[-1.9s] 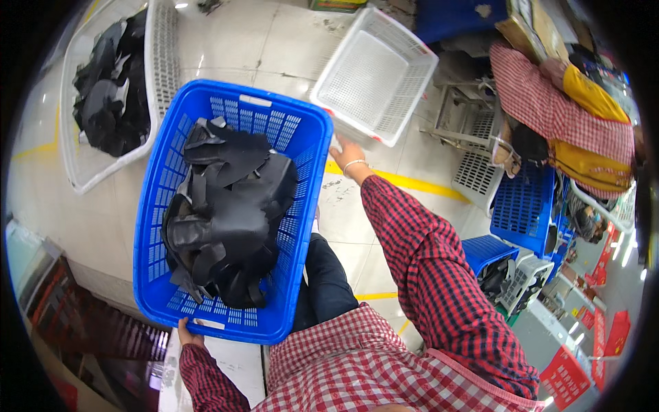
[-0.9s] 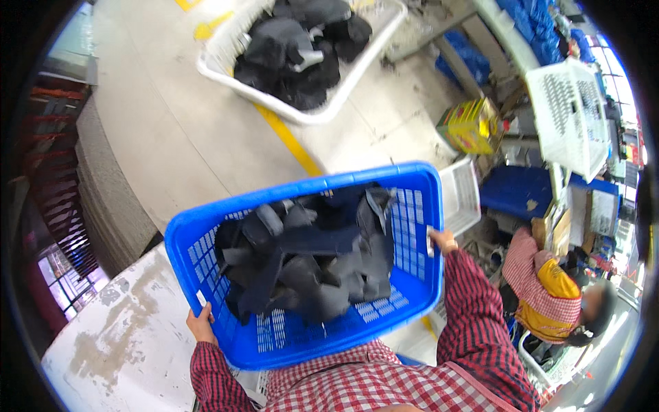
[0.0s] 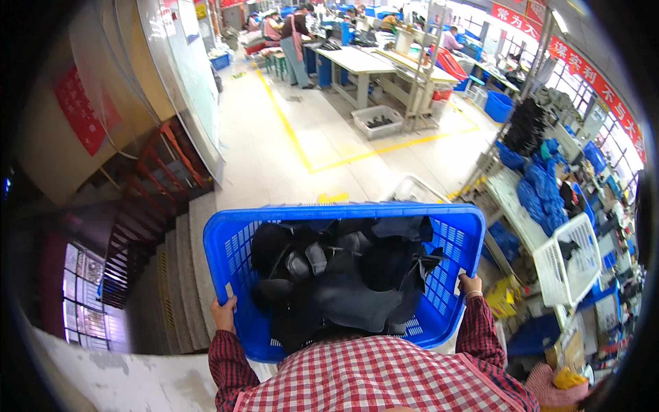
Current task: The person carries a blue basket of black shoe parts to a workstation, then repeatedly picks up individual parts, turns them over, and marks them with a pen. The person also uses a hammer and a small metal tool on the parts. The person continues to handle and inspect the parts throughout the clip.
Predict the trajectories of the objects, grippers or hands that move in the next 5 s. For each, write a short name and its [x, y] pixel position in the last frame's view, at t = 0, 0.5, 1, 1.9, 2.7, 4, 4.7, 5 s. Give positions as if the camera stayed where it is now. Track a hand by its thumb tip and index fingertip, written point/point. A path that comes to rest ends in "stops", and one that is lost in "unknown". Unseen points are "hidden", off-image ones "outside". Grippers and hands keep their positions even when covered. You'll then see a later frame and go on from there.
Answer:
blue perforated plastic basket: [345, 278] [287, 198] [327, 148] [404, 100] [457, 97] [492, 92] [487, 79] [477, 70]
left hand: [235, 297]/[232, 296] [203, 234]/[201, 230] [253, 150]/[252, 148] [360, 80]/[360, 78] [424, 73]/[424, 72] [467, 74]/[468, 73] [465, 66]/[465, 65] [463, 60]/[462, 59]
right hand: [460, 274]/[460, 277] [395, 187]/[397, 191] [414, 178]/[416, 181] [453, 143]/[453, 146] [492, 138]/[491, 139] [519, 120]/[519, 121] [511, 99]/[512, 100] [499, 87]/[500, 88]

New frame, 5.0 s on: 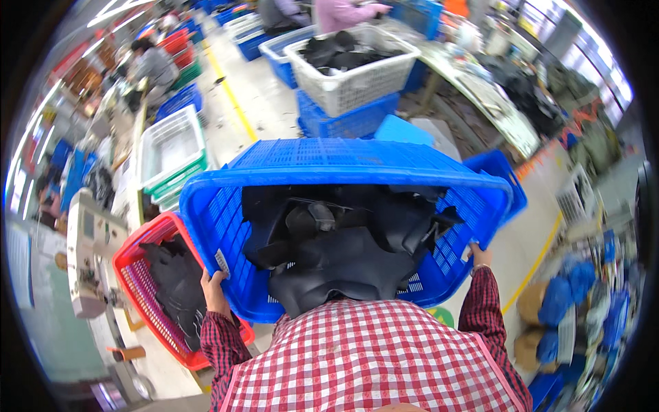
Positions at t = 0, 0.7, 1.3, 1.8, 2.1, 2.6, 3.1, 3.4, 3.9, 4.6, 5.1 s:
blue perforated plastic basket: [348, 232] [256, 112] [225, 73] [222, 57] [220, 62] [236, 44] [237, 43] [229, 49] [220, 45] [209, 36] [211, 26]
left hand: [223, 273]/[222, 265] [179, 194]/[178, 193] [172, 96]/[171, 98] [195, 42]/[190, 50] [201, 45]/[195, 52] [209, 29]/[201, 34] [197, 45]/[192, 52] [186, 61]/[184, 65] [180, 60]/[179, 62] [177, 48]/[177, 49] [182, 36]/[182, 37]
right hand: [471, 242]/[471, 245] [370, 92]/[371, 96] [312, 57]/[313, 58] [307, 34]/[309, 36] [294, 35]/[297, 37] [282, 34]/[284, 36] [292, 24]/[293, 26] [313, 28]/[313, 30] [288, 33]/[290, 35] [259, 23]/[260, 24] [254, 17]/[255, 17]

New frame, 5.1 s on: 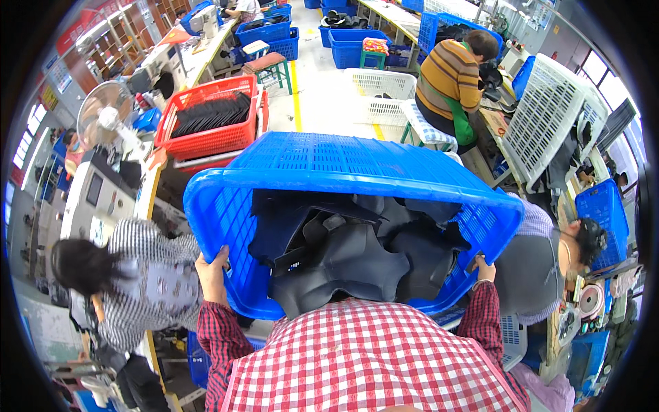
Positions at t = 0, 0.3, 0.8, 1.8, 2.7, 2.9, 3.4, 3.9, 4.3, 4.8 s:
blue perforated plastic basket: [355, 227] [339, 159] [332, 87] [311, 35] [346, 16] [348, 13] outside outside outside outside
left hand: [226, 246]/[223, 250] [227, 159]/[224, 162] [253, 76]/[251, 76] [264, 29]/[263, 29] [309, 7]/[307, 7] [311, 5]/[309, 5] [321, 2]/[321, 3] outside outside [371, 13]/[369, 14]
right hand: [478, 254]/[479, 254] [457, 185]/[458, 186] [426, 109]/[426, 110] [373, 35]/[374, 37] [393, 21]/[394, 22] [392, 17]/[393, 18] outside outside [388, 6]/[395, 8] outside

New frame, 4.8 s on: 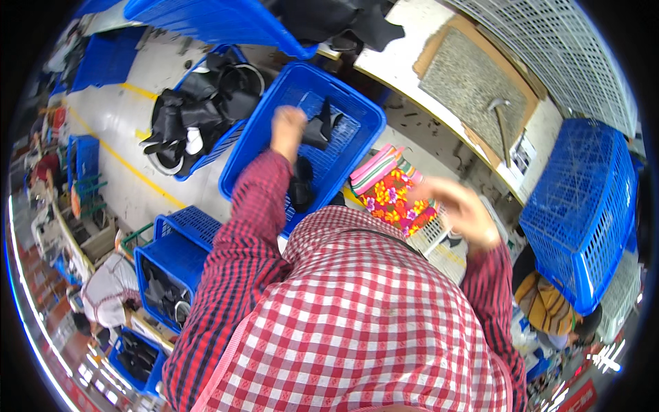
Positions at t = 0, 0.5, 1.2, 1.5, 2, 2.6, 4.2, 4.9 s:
blue perforated plastic basket: [227, 23] [227, 23] [227, 23] [227, 23] [227, 23] [227, 23] outside [259, 38]
stool with floral cushion: [393, 192] [393, 192] [393, 192] [393, 192] [393, 192] [422, 219] hidden hidden
left hand: [304, 117]/[299, 122] [351, 238]/[348, 234] [354, 241]/[348, 240] [346, 230]/[340, 226] [323, 211]/[319, 210] [385, 141]/[384, 139] [328, 39]/[298, 37] [225, 49]/[206, 49]
right hand: [445, 224]/[421, 192] outside outside outside outside [417, 247]/[419, 247] [457, 197]/[457, 192] [490, 188]/[490, 182]

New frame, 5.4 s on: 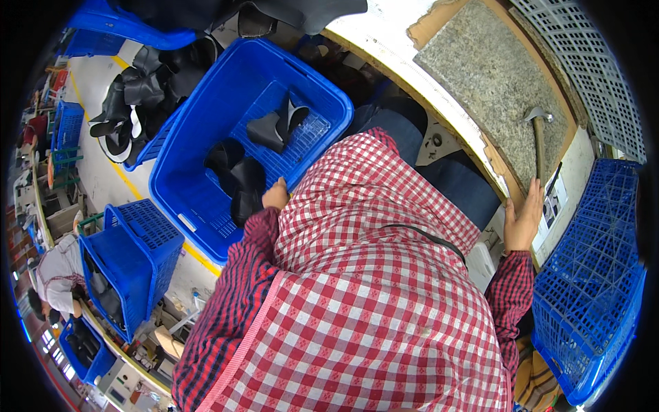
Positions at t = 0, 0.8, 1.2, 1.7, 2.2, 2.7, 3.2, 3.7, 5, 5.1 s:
blue solid-walled plastic bin: [247, 144] [247, 146] [299, 124] stops
claw hammer with wooden handle: [540, 146] [536, 154] [537, 151] [565, 156] [579, 192] [576, 200] stops
black marking pen: [555, 178] [555, 178] [555, 178] [555, 178] [555, 178] [519, 196] [542, 206] [544, 143] [549, 174] [546, 170]
black shoe upper with white and olive lining: outside outside outside outside [522, 8] [479, 62] [466, 43] [485, 39] [516, 53] [536, 39]
left hand: [288, 191]/[280, 180] [287, 193]/[283, 179] outside unknown
right hand: [513, 200]/[534, 177] [523, 195]/[542, 179] [516, 188]/[538, 172] [536, 179]/[546, 172] [556, 205]/[567, 199] [544, 185]/[556, 188] [563, 198]/[553, 206] [527, 109]/[531, 117] [539, 134]/[536, 142] [541, 132]/[536, 132]

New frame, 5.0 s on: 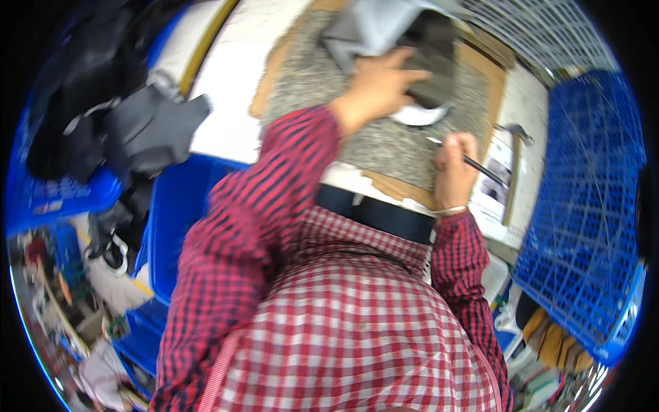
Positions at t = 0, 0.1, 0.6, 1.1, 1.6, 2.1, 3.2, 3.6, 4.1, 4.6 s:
black marking pen: [474, 165] [455, 171] [463, 182] [470, 187] [480, 190] [459, 184] [412, 152] [499, 321] [486, 286] [450, 155]
black shoe upper with white and olive lining: [402, 57] [408, 40] [413, 51] stops
black shoe upper with white and dark lining: [152, 129] [152, 129] [160, 127] [157, 191] [344, 144] [339, 66] [343, 71] [435, 86] [415, 101] [483, 96]
left hand: [406, 105]/[429, 77] [443, 103]/[453, 62] [141, 128]/[132, 94] [130, 127]/[150, 104] [318, 112]/[323, 98] [377, 107]/[363, 85] [349, 67]/[340, 52] [464, 53]/[460, 38] [240, 13]/[269, 1] [210, 33]/[208, 14]
right hand: [448, 135]/[448, 143] [447, 135]/[443, 136] [447, 134]/[437, 134] [449, 142]/[440, 143] [478, 143]/[460, 129] [429, 134]/[410, 132] [371, 126]/[384, 135] [477, 225]/[473, 216] [475, 239]/[454, 217] [422, 130]/[437, 114]

